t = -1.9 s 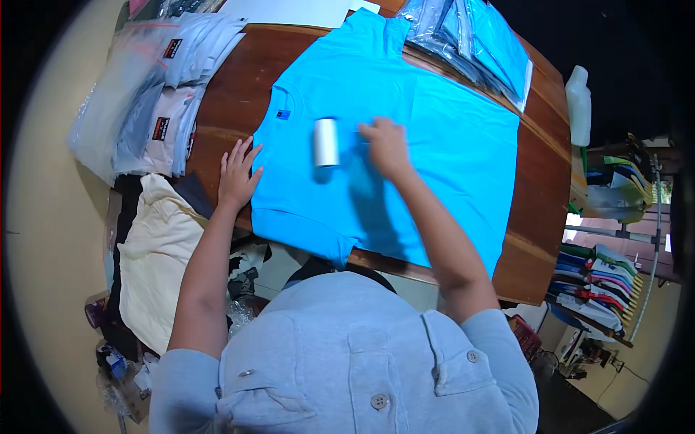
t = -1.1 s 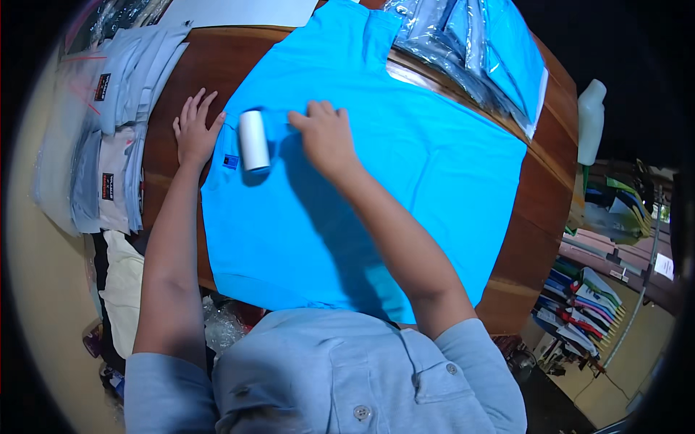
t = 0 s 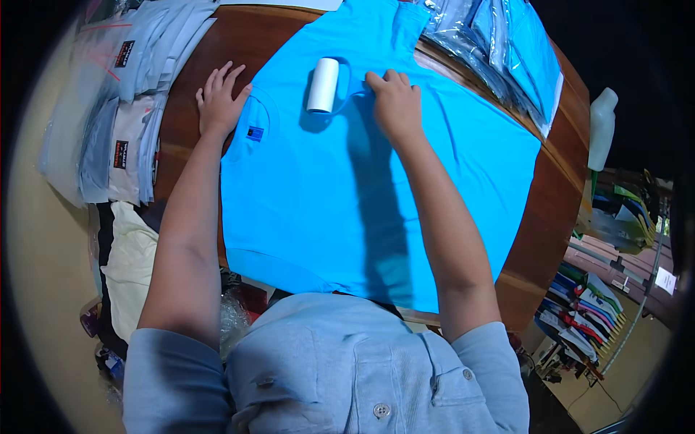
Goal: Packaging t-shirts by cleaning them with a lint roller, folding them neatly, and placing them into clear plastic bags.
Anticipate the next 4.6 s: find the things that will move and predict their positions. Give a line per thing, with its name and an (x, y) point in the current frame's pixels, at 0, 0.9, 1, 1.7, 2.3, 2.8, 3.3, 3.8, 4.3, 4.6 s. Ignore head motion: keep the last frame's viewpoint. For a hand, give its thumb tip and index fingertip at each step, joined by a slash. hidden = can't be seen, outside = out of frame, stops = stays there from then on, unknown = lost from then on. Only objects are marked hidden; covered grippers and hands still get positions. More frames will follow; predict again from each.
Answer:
turquoise t-shirt: (369, 179) (369, 179) (369, 179) (369, 179) (369, 179) (369, 179) (369, 179) (390, 199) (391, 271) (411, 166)
lint roller with blue handle: (339, 87) (538, 221) stops
right hand: (384, 91)/(373, 82) (556, 229)/(572, 224) (530, 183)/(536, 176) (392, 95)/(393, 89) (526, 108)/(519, 111) (479, 260)/(509, 253) (475, 287)/(478, 286) (519, 313)/(522, 308) (549, 373)/(556, 357) (640, 283)/(652, 243)

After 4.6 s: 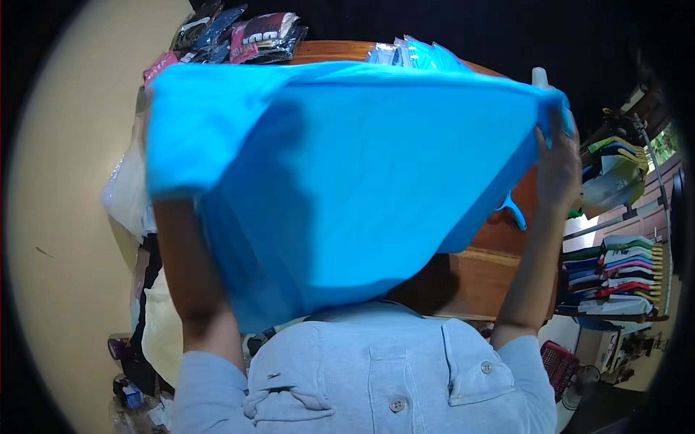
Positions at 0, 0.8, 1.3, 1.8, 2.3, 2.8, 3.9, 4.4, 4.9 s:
turquoise t-shirt: (364, 179) (368, 220) (365, 226) (355, 63) (361, 191) (363, 206) (355, 220) stops
lint roller with blue handle: (509, 206) (509, 206) (509, 206) (509, 206) (509, 206) (509, 206) (449, 186) (353, 252) (337, 226)
left hand: (163, 108)/(184, 102) (253, 249)/(250, 247) (226, 215)/(231, 217) (132, 84)/(145, 72) (220, 223)/(224, 224) (238, 256)/(233, 249) (246, 221)/(234, 211) stops
right hand: (573, 143)/(567, 114) (467, 247)/(466, 249) (504, 263)/(508, 265) (602, 182)/(622, 176) (477, 266)/(487, 267) (463, 292)/(476, 284) (463, 212)/(461, 194) (386, 264)/(366, 253) (372, 241)/(352, 228)

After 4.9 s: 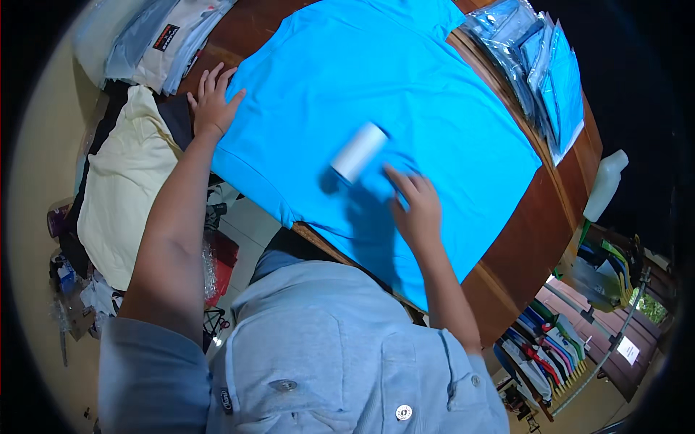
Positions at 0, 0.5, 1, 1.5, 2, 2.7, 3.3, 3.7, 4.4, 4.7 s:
turquoise t-shirt: (375, 146) (375, 146) (375, 146) (375, 146) (375, 146) (391, 134) (387, 136) (400, 137) (412, 123) (399, 150)
lint roller with blue handle: (371, 161) (495, 187) (338, 40) (536, 218) stops
left hand: (243, 91)/(233, 70) (242, 97)/(233, 74) (238, 98)/(230, 75) (239, 98)/(231, 74) (231, 91)/(222, 71) (250, 168)/(250, 156) (237, 183)/(239, 175) (177, 82)/(202, 85) (238, 72)/(233, 72) (227, 97)/(224, 90)
right hand: (400, 199)/(388, 173) (502, 212)/(503, 191) (383, 59)/(365, 40) (533, 240)/(544, 225) (510, 249)/(525, 250) (443, 296)/(447, 299) (437, 309)/(443, 297) (482, 278)/(479, 279) (475, 252)/(487, 250) (460, 286)/(470, 283)

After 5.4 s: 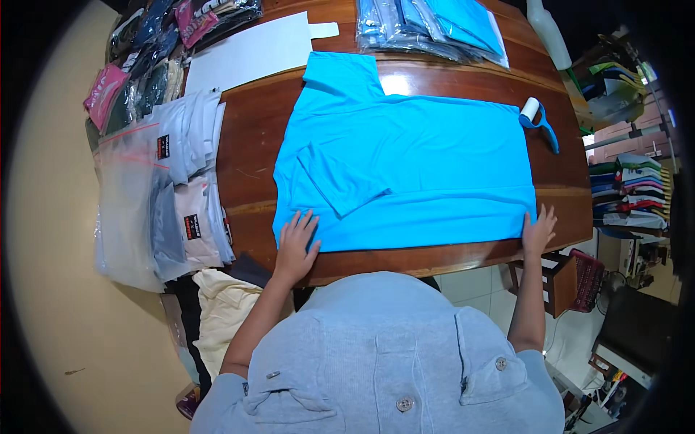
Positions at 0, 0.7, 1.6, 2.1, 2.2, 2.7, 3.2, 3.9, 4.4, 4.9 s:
turquoise t-shirt: (404, 171) (399, 172) (405, 174) (405, 174) (405, 174) (416, 183) (412, 203) (412, 200) (405, 197) (399, 197)
left hand: (317, 239)/(315, 216) (320, 147)/(315, 133) (317, 247)/(308, 222) (282, 202)/(271, 188) (279, 147)/(267, 136) (308, 70)/(300, 71) (280, 235)/(267, 218) (303, 168)/(292, 148) (313, 219)/(301, 210) (317, 238)/(311, 230)
right hand: (523, 210)/(537, 199) (381, 152)/(383, 153) (453, 228)/(463, 199) (522, 195)/(529, 187) (520, 164)/(524, 153) (508, 119)/(507, 113) (527, 190)/(528, 183) (501, 163)/(510, 144) (430, 185)/(434, 165) (374, 192)/(380, 186)

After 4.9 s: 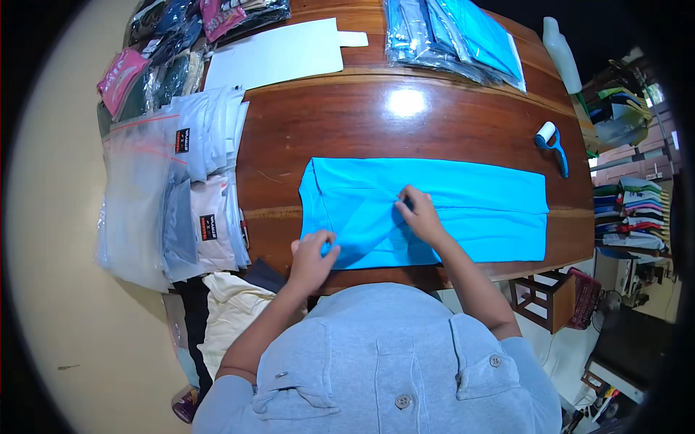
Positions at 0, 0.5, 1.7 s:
turquoise t-shirt: (418, 212) (426, 212) (460, 209)
left hand: (339, 247)/(332, 239) (333, 196)/(326, 182) (526, 168)/(524, 164)
right hand: (396, 205)/(402, 199) (410, 204)/(420, 186) (527, 242)/(525, 239)

